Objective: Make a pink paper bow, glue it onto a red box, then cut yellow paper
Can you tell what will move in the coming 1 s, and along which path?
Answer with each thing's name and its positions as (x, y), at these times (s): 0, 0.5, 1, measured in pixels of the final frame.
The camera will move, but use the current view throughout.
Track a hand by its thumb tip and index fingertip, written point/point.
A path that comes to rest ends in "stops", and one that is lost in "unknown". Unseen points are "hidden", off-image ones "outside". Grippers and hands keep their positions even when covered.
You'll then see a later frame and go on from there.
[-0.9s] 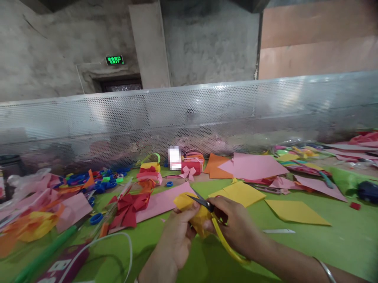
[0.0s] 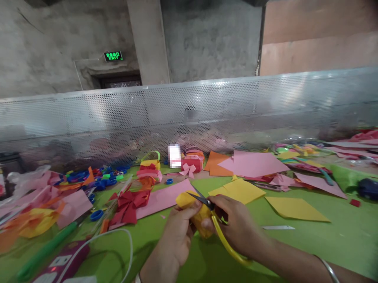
right hand: (207, 218)/(209, 216) (203, 217)/(216, 221) (203, 216)/(219, 223)

